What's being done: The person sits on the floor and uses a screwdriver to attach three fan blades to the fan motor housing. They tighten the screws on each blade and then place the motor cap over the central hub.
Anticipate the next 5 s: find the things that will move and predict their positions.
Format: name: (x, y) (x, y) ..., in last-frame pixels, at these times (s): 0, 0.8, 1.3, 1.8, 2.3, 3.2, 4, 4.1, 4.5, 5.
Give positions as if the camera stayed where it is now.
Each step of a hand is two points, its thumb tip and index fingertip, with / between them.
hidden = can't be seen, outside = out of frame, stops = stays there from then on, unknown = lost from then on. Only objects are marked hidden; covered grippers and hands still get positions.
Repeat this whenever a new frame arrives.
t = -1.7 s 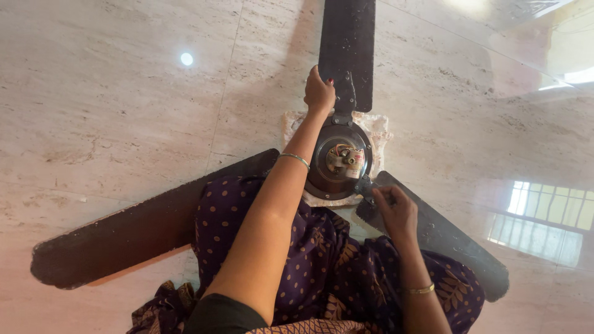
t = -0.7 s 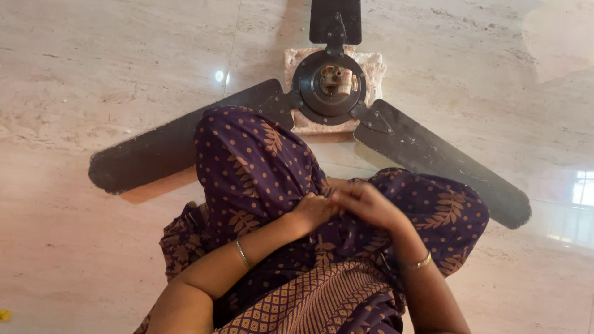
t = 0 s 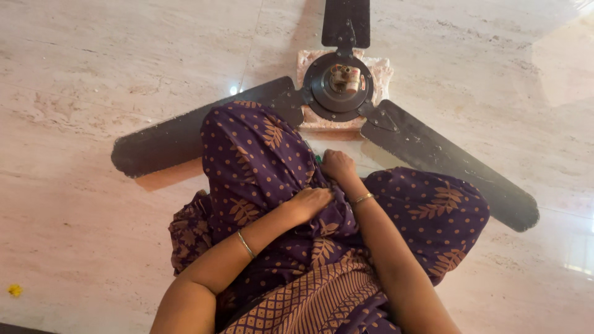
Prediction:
green-handled screwdriver: (317, 159) (369, 57) (360, 53) (353, 49) (350, 46) (358, 53) stops
left hand: (330, 199)/(331, 198) (311, 88)/(309, 84) stops
right hand: (322, 160)/(327, 159) (379, 58)/(368, 55) (367, 54)/(361, 49) (356, 46)/(352, 46) (353, 43)/(348, 40) (361, 45)/(368, 38) (362, 43)/(360, 42) (362, 44)/(360, 44) (358, 53)/(365, 47) (363, 49)/(362, 43)

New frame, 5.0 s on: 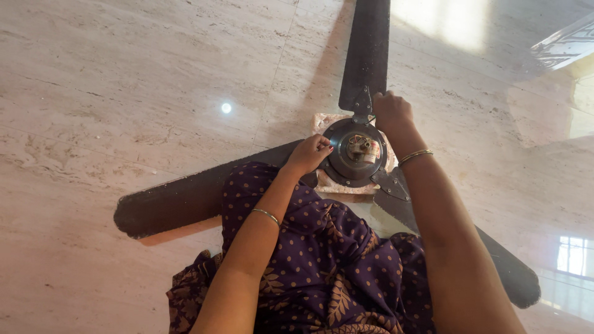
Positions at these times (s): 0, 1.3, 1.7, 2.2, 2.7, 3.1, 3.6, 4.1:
green-handled screwdriver: (374, 119) (372, 118) (378, 117) (373, 118) (367, 112) (365, 112) (358, 115) (357, 117)
right hand: (382, 113)/(380, 107) (374, 114)/(380, 110) (384, 120)/(389, 118) (379, 115)/(375, 112) (377, 107)/(372, 109) (373, 108)/(371, 109) (365, 110)/(364, 103) (365, 109)/(366, 103)

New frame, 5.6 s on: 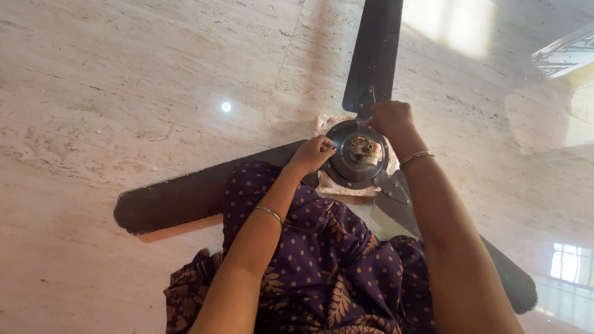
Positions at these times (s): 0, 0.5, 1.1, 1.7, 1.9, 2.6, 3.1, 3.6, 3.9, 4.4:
green-handled screwdriver: (370, 123) (384, 123) (376, 123) (371, 120) (372, 121) (370, 117) stops
right hand: (367, 122)/(378, 119) (394, 119)/(390, 119) (376, 121)/(385, 119) (381, 117)/(380, 119) (371, 124)/(381, 118) (368, 124)/(379, 117) (366, 118)/(379, 114) (367, 115)/(382, 115) (365, 118)/(380, 115) (366, 116)/(372, 109)

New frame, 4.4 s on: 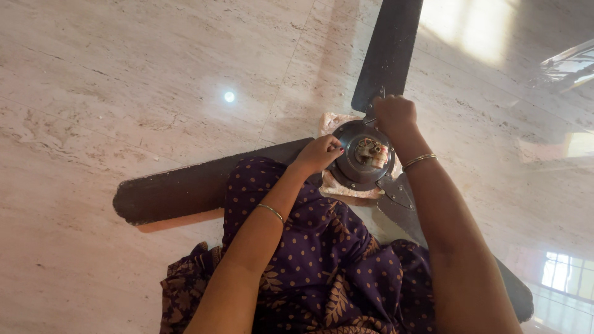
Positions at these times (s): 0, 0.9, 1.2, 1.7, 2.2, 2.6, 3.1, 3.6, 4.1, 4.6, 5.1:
green-handled screwdriver: (375, 119) (402, 191) (396, 207) (349, 211) (349, 218) (337, 224) (347, 219) (345, 225) stops
left hand: (342, 151)/(338, 145) (337, 152)/(331, 147) (336, 161)/(330, 152) (357, 250)/(345, 220) (356, 247)/(338, 237) (344, 244)/(327, 240) (341, 235)/(334, 223) (333, 208)/(336, 179) (329, 210)/(330, 189) stops
right hand: (375, 118)/(382, 111) (398, 194)/(404, 185) (391, 212)/(399, 203) (350, 215)/(351, 208) (349, 221)/(361, 221) (337, 229)/(344, 225) (350, 226)/(353, 218) (484, 264)/(488, 262) (461, 261)/(486, 267) (474, 261)/(493, 262) (468, 266)/(477, 267)

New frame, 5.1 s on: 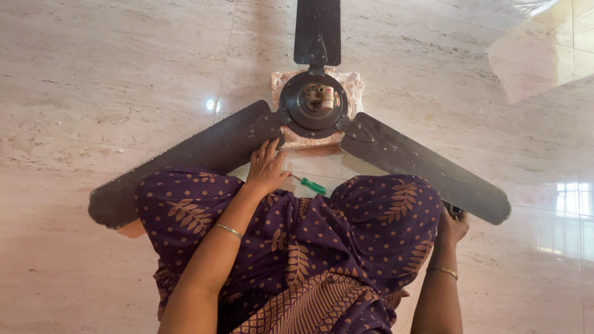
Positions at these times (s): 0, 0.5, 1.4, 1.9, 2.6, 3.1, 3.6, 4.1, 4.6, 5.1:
dark cone-shaped motor cap: (454, 211) (466, 232) (320, 94) (312, 99) (315, 97) stops
left hand: (289, 175)/(284, 152) (290, 175)/(286, 153) (289, 165)/(285, 144) (290, 162)/(287, 142) (291, 160)/(289, 141) (291, 161)/(288, 141) (291, 161)/(287, 143) (289, 162)/(288, 142) (266, 150)/(268, 129) (264, 151)/(268, 129)
right hand: (441, 200)/(452, 199) (468, 230)/(490, 231) (320, 97)/(337, 72) (307, 101)/(321, 79) (308, 99)/(325, 80) (309, 100)/(323, 78) (308, 100)/(324, 77) (323, 117)/(351, 91) (362, 171)/(368, 140) (364, 170)/(367, 138)

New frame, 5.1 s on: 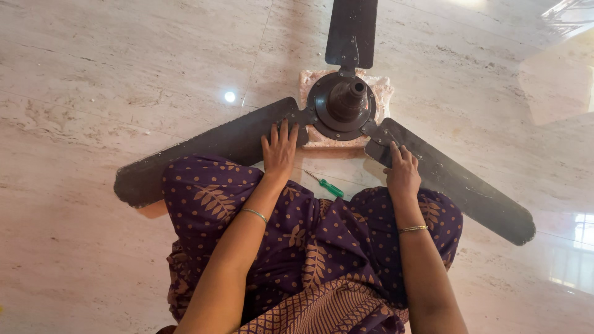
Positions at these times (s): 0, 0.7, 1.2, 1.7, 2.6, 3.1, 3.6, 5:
left hand: (288, 146)/(294, 124) (299, 154)/(303, 135) (287, 155)/(273, 104) (287, 158)/(275, 108) (277, 143)/(279, 113) (279, 142)/(280, 116) (286, 142)/(280, 117) (316, 164)/(321, 147)
right hand: (386, 173)/(393, 142) (360, 171)/(368, 148) (350, 166)/(354, 151) (351, 164)/(355, 150) (350, 162)/(354, 148) (350, 162)/(354, 150) (350, 162)/(353, 149) (334, 172)/(335, 164)

